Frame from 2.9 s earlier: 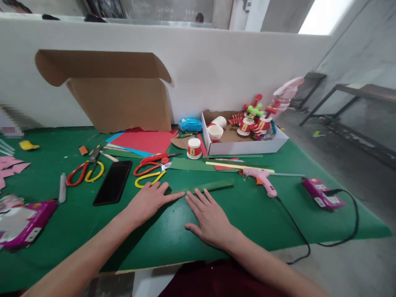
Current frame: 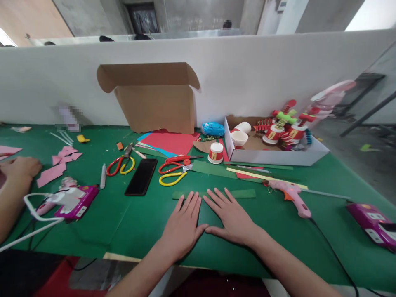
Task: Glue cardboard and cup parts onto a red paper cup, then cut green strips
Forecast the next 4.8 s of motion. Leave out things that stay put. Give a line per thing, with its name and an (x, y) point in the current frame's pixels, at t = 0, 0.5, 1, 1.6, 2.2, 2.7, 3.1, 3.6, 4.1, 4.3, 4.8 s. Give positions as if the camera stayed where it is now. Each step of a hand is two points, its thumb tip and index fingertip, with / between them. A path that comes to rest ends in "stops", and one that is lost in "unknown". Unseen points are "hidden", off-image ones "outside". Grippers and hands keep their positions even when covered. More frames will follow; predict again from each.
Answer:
left hand: (205, 223)/(203, 198) (183, 214)/(174, 197) (216, 225)/(207, 197) (191, 218)/(177, 199) (189, 220)/(176, 200) (189, 218)/(178, 200) (188, 218)/(177, 200) (186, 218)/(177, 200) (246, 218)/(237, 194) (237, 221)/(226, 194) (194, 220)/(189, 195)
right hand: (203, 231)/(202, 197) (204, 231)/(202, 197) (207, 225)/(202, 197) (227, 220)/(222, 197) (263, 205)/(256, 194) (188, 236)/(190, 198) (202, 230)/(201, 197) (239, 221)/(236, 193) stops

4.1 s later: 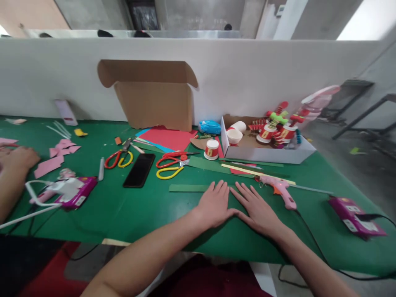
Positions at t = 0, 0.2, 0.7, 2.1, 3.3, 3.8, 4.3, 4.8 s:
left hand: (237, 209)/(230, 187) (229, 212)/(220, 188) (189, 211)/(185, 188) (183, 206)/(184, 191) (187, 204)/(188, 190) (174, 197)/(175, 190) (198, 189)/(197, 194) (199, 187)/(198, 192)
right hand: (231, 212)/(228, 188) (232, 211)/(228, 189) (231, 211)/(228, 188) (221, 210)/(218, 190) (212, 210)/(210, 189) (229, 202)/(230, 193) (215, 186)/(214, 189) (209, 189)/(208, 189)

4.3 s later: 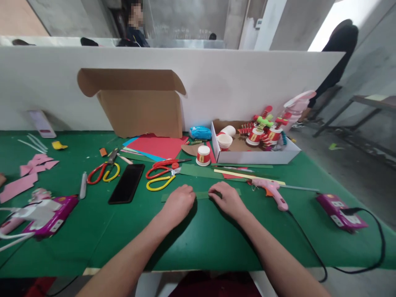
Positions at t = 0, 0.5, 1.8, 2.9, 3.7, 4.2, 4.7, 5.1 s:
right hand: (209, 194)/(208, 197) (203, 197)/(202, 197) (204, 199)/(206, 202) (203, 198)/(206, 200) (203, 197)/(206, 199) (201, 197)/(205, 198) (201, 197)/(206, 198) (203, 202)/(205, 202)

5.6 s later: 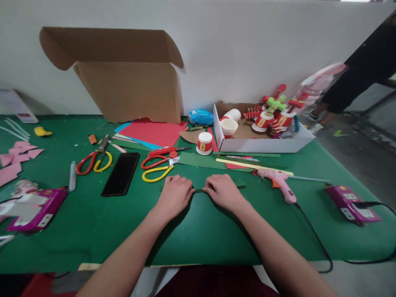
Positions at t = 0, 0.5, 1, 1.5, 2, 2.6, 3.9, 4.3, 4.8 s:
left hand: (193, 189)/(189, 192) (193, 187)/(189, 190) (199, 193)/(197, 197) (199, 195)/(198, 197) (200, 196)/(205, 193) (202, 196)/(207, 191) (202, 196)/(211, 190) stops
right hand: (203, 189)/(207, 190) (203, 188)/(207, 190) (202, 188)/(206, 189) (207, 188)/(209, 190) (225, 190)/(223, 190) (226, 185)/(230, 190) (237, 185)/(238, 189) (239, 184)/(239, 188) (239, 184)/(241, 186)

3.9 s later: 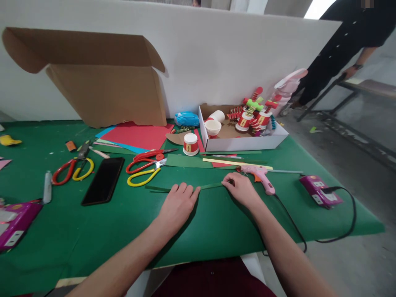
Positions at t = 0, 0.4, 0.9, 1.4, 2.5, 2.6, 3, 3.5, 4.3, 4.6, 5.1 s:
left hand: (189, 195)/(198, 188) (189, 196)/(198, 188) (190, 196)/(199, 188) (193, 197)/(198, 189) (191, 196)/(199, 188) (191, 196)/(199, 188) (195, 196)/(197, 190) (164, 184)/(169, 182) (148, 197)/(150, 200) (147, 199)/(151, 202) (149, 198)/(149, 203)
right hand: (223, 182)/(224, 185) (224, 181)/(225, 185) (225, 181)/(227, 182) (199, 208)/(199, 189) (214, 208)/(212, 184) (215, 208)/(213, 184) (193, 167)/(187, 156) (179, 164)/(177, 161) (171, 201)/(172, 185) (175, 200)/(176, 194) (172, 195)/(177, 195)

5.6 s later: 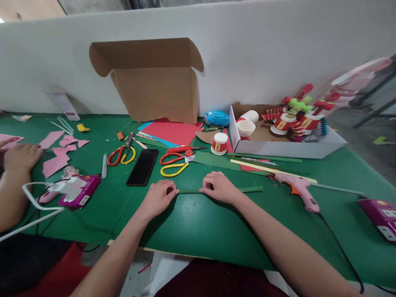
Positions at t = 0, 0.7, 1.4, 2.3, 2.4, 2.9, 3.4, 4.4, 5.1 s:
narrow green paper strip: (212, 191) (212, 191) (211, 192) (211, 193) (211, 193) (216, 192) (215, 193) (213, 193) (220, 136)
left hand: (178, 188)/(174, 195) (177, 188)/(173, 193) (189, 192)/(188, 182) (184, 208)/(180, 192) (190, 209)/(187, 192) (191, 206)/(194, 193) (190, 208)/(195, 196) (195, 193)/(197, 191) (217, 155)/(208, 158)
right hand: (198, 191)/(207, 191) (199, 191)/(205, 190) (204, 191)/(193, 195) (204, 189)/(197, 195) (204, 189)/(197, 195) (190, 213)/(190, 192) (213, 219)/(210, 193) (240, 195)/(230, 180) (221, 149)/(219, 157)

